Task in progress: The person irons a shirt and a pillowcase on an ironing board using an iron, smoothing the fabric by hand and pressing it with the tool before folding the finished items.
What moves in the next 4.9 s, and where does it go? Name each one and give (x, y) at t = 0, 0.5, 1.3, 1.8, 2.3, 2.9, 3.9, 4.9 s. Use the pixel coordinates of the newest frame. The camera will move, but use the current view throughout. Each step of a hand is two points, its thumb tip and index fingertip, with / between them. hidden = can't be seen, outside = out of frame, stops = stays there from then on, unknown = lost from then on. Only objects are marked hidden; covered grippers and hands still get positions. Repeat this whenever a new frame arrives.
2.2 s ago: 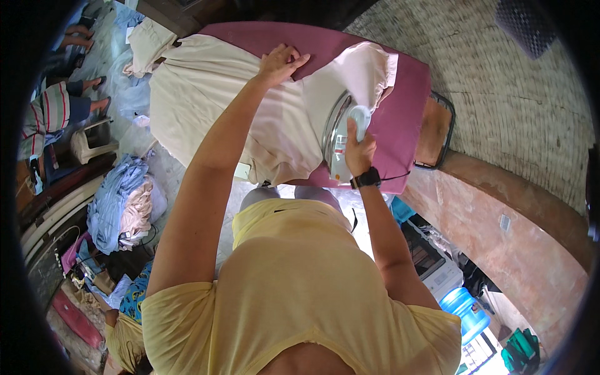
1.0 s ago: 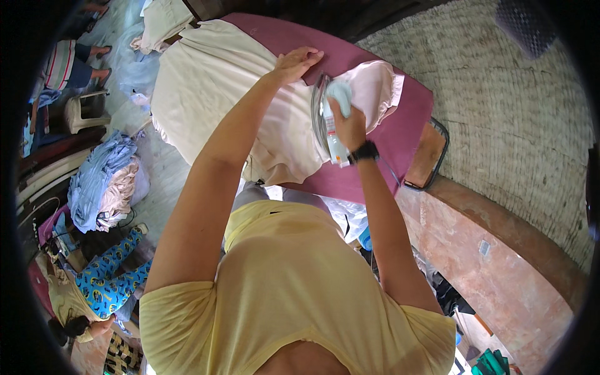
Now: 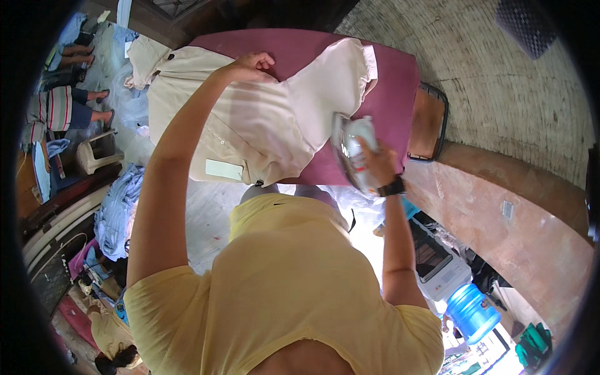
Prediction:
white and pale blue clothes iron: (354, 150) (430, 135) (435, 139) stops
cream buttoned shirt with belt: (255, 114) (254, 122) (206, 128) (156, 172) (121, 226) (110, 202) (74, 189) (82, 106)
left hand: (271, 78)/(270, 66) (256, 77)/(251, 68) (193, 66)/(190, 64) (61, 143)/(70, 125) unknown
right hand: (359, 138)/(358, 150) (440, 111)/(443, 127) (265, 165)/(273, 161) (249, 162)/(254, 155) (199, 202)/(210, 185) (53, 235)/(56, 227) (33, 192)/(40, 182) unknown

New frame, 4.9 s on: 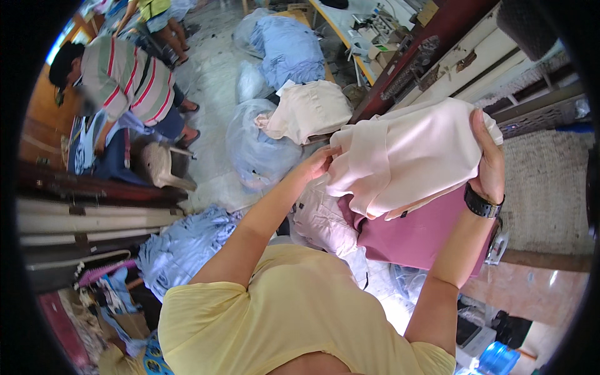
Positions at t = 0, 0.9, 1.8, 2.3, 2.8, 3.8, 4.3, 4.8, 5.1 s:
cream buttoned shirt with belt: (403, 157) (297, 86) (283, 90) (291, 84) (291, 75) (310, 93) (312, 112) stops
wrinkled cream garment with tag: (321, 216) (321, 216) (321, 216) (321, 216) (321, 216) (321, 216) (321, 216) (321, 216) (315, 203)
left hand: (340, 146)/(344, 145) (176, 66)/(176, 57) (198, 86)/(197, 79) (211, 71)/(208, 69) (215, 72)/(212, 73) (262, 125)/(265, 123) (276, 158)/(277, 149) (308, 220)/(309, 214) (313, 229)/(310, 220)
right hand: (480, 112)/(462, 108) (404, 55)/(392, 59) (353, 72)/(349, 73) (360, 61)/(362, 57) (363, 63)/(368, 61) (362, 89)/(364, 90) (354, 116)/(358, 113) (314, 254)/(317, 254) (335, 278)/(337, 278)

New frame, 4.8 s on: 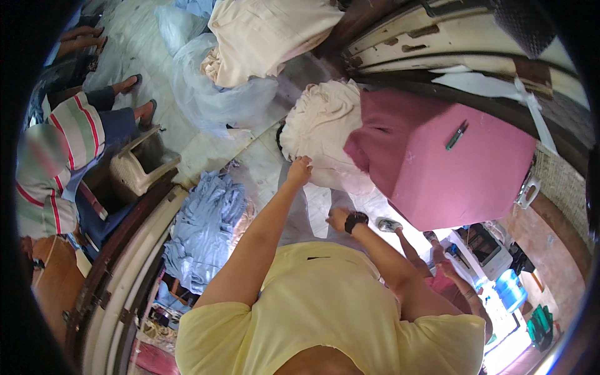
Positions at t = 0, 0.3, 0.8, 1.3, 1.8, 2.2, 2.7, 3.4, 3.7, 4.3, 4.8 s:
wrinkled cream garment with tag: (322, 128) (317, 132) (325, 141) (328, 154) (355, 194) (426, 277) (503, 246) (488, 224) (455, 271) (476, 165) (467, 164)
left hand: (311, 168)/(309, 159) (320, 171)/(313, 162) (340, 192)/(327, 180) (351, 189)/(330, 183) (371, 217)/(360, 214) (423, 308)/(420, 293) (523, 305)/(530, 296) (524, 321)/(527, 321) (489, 314)/(491, 310) (472, 214)/(469, 212) (464, 220)/(467, 216)
right hand: (327, 218)/(330, 213) (355, 235)/(357, 231) (364, 225)/(365, 215) (399, 233)/(395, 222) (450, 239)/(443, 234) (448, 247)/(442, 235) (466, 259)/(463, 248) (477, 209)/(483, 197) (499, 231)/(496, 224) (538, 159)/(544, 148) (496, 191)/(498, 188)

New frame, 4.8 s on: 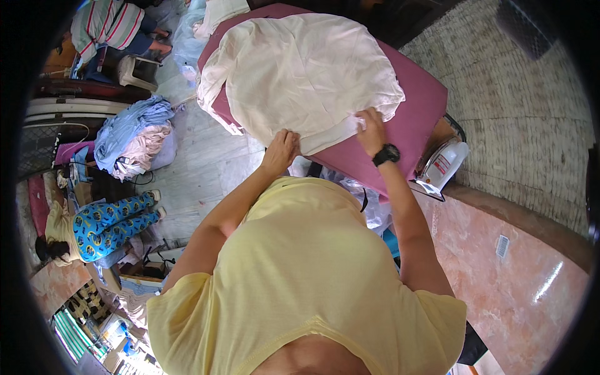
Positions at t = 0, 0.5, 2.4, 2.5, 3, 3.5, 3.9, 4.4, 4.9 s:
wrinkled cream garment with tag: (305, 80) (303, 80) (87, 90) (232, 29) (327, 84) (318, 90) (325, 94) (318, 84) (314, 82)
left hand: (297, 150)/(297, 138) (278, 120)/(281, 119) unknown
right hand: (359, 126)/(356, 115) (361, 98)/(359, 90) unknown

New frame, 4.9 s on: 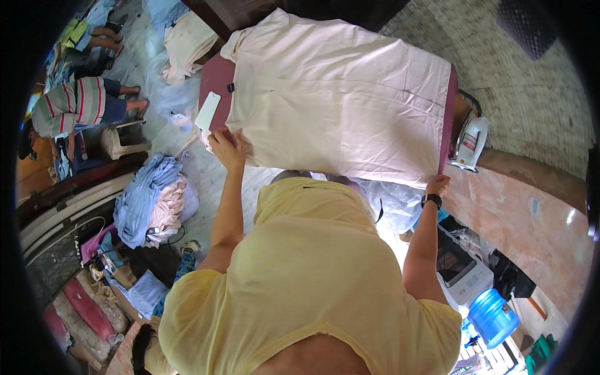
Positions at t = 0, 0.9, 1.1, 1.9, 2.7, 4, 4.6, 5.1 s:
white and pale blue clothes iron: (472, 142) (472, 142) (472, 142) (472, 142) (472, 142) (441, 163) (446, 177) (431, 119)
left hand: (236, 128)/(228, 130) (327, 77)/(327, 68) (415, 107)/(422, 106) (433, 110)/(438, 110) (427, 144)/(440, 131) (434, 110)/(435, 107) (442, 109)/(440, 109) (270, 86)/(264, 80)
right hand: (437, 178)/(439, 176) (432, 129)/(436, 132) (425, 129)/(431, 134) (431, 134)/(433, 139) (425, 164)/(429, 170) (438, 152)/(438, 164) (449, 166)/(449, 168) (425, 118)/(435, 118)

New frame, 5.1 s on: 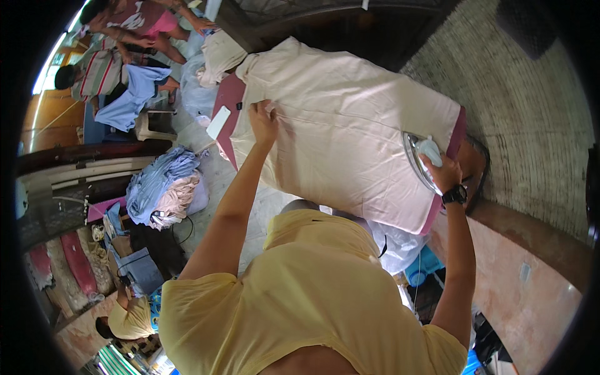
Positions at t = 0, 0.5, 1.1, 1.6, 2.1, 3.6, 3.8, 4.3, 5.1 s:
white and pale blue clothes iron: (426, 162) (427, 162) (418, 157) (413, 146) (385, 145) (392, 149) (388, 141) (301, 119) (281, 106)
wrinkled cream garment with tag: (347, 131) (347, 131) (345, 135) (344, 132) (340, 131) (337, 128) (338, 128) (330, 128) (309, 130)
left hand: (276, 110)/(271, 104) (269, 106)/(262, 105) (263, 99)/(256, 102) (265, 100)/(259, 106) (262, 101)/(257, 106) (262, 100)/(256, 105) (262, 100)/(257, 105) (263, 99)/(257, 103) (263, 117)/(257, 112)
right hand: (420, 160)/(434, 162) (426, 162)/(437, 158) (416, 161)/(430, 157) (407, 138)/(422, 142) (380, 154)/(400, 150) (401, 144)/(405, 154) (397, 135)/(400, 145) (289, 122)/(311, 113) (265, 107)/(288, 98)

